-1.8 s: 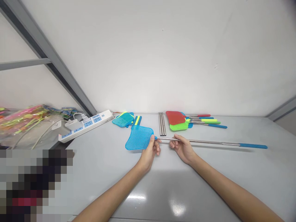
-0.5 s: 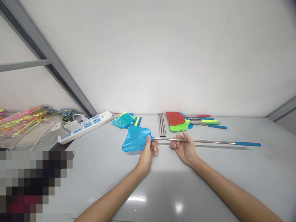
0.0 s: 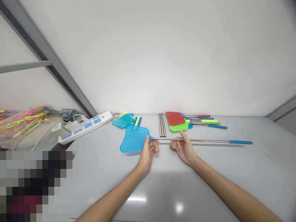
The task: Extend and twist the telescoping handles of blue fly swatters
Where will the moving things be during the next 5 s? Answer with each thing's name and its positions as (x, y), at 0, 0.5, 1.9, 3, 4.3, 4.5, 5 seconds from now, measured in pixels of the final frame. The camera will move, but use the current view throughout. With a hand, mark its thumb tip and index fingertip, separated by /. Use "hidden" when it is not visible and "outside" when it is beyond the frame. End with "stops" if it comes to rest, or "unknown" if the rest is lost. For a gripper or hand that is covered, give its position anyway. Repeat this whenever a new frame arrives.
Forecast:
left hand: (147, 136)/(158, 142) (146, 136)/(157, 139) (146, 135)/(157, 137) (143, 135)/(153, 139) (143, 135)/(152, 137) (143, 135)/(152, 137) (144, 137)/(153, 141)
right hand: (184, 131)/(183, 148) (180, 132)/(182, 148) (177, 133)/(180, 146) (179, 132)/(183, 144) (185, 131)/(188, 143) (185, 131)/(188, 143) (185, 134)/(188, 144)

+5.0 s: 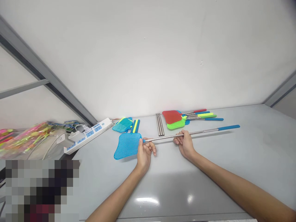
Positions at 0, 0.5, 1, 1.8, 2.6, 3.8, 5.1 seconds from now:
left hand: (142, 138)/(151, 141) (143, 139)/(150, 141) (142, 139)/(150, 141) (142, 137)/(149, 141) (143, 136)/(150, 143) (152, 138)/(156, 138) (149, 139)/(158, 138)
right hand: (181, 131)/(185, 140) (181, 131)/(185, 141) (180, 131)/(183, 142) (175, 132)/(176, 145) (176, 132)/(176, 144) (173, 132)/(174, 143) (172, 132)/(175, 141)

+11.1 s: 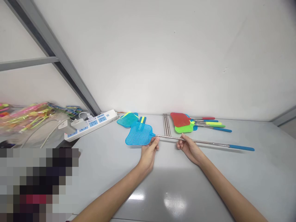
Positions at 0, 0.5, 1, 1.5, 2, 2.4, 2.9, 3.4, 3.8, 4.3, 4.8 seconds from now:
blue fly swatter with long metal telescoping handle: (187, 140) (187, 140) (186, 140) (185, 140) (184, 140) (183, 140) (185, 141) (186, 142) (186, 141) (186, 143) (182, 148)
left hand: (159, 139)/(157, 138) (158, 139)/(156, 138) (159, 139)/(156, 139) (159, 139)/(157, 137) (161, 140)/(159, 137) (162, 142)/(162, 138) (161, 141)/(160, 138) (160, 141)/(157, 139) (160, 141)/(158, 139) (158, 139)/(164, 138) (164, 143)/(174, 148)
right hand: (185, 135)/(184, 142) (184, 135)/(184, 142) (184, 135)/(184, 142) (185, 135)/(185, 141) (185, 135)/(184, 142) (184, 135)/(184, 143) (183, 136)/(184, 145) (183, 137)/(186, 148) (183, 137)/(186, 148) (182, 138)/(185, 149) (180, 143)/(181, 153)

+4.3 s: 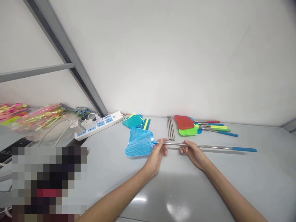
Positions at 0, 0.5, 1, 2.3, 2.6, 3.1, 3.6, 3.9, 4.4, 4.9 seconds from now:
blue fly swatter with long metal telescoping handle: (190, 146) (186, 150) (181, 147) (179, 150) (180, 150) (179, 152) (180, 155) (178, 156) (177, 156) (176, 157)
left hand: (162, 141)/(168, 140) (168, 144)/(178, 150) (165, 143)/(170, 150) (164, 145)/(173, 146) (165, 146)/(175, 149) (168, 147)/(177, 151) (172, 152)/(182, 156) (172, 153)/(178, 158) stops
right hand: (186, 140)/(189, 152) (184, 145)/(185, 156) (212, 133)/(213, 134) (212, 139)/(215, 143) (212, 139)/(215, 143) (208, 139)/(213, 144) (208, 139)/(213, 146) (205, 141)/(210, 147) (204, 142)/(208, 148) (202, 141)/(207, 149)

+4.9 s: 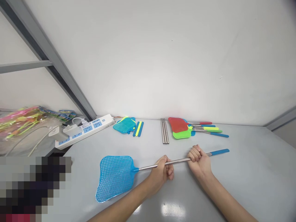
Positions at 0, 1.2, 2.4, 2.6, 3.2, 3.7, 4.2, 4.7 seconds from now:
blue fly swatter with long metal telescoping handle: (170, 162) (173, 161) (175, 159) (181, 153) (178, 155) (175, 156) (168, 159) (167, 160)
left hand: (168, 157)/(170, 164) (171, 157)/(179, 159) (169, 157)/(178, 158) (161, 151)/(173, 154) (159, 151)/(172, 154) (162, 153)/(174, 155) stops
right hand: (196, 145)/(201, 152) (196, 145)/(201, 150) (202, 140)/(200, 138) (210, 140)/(208, 140) (204, 139)/(204, 142) (195, 142)/(198, 144) (187, 144)/(190, 146) (183, 146)/(186, 148)

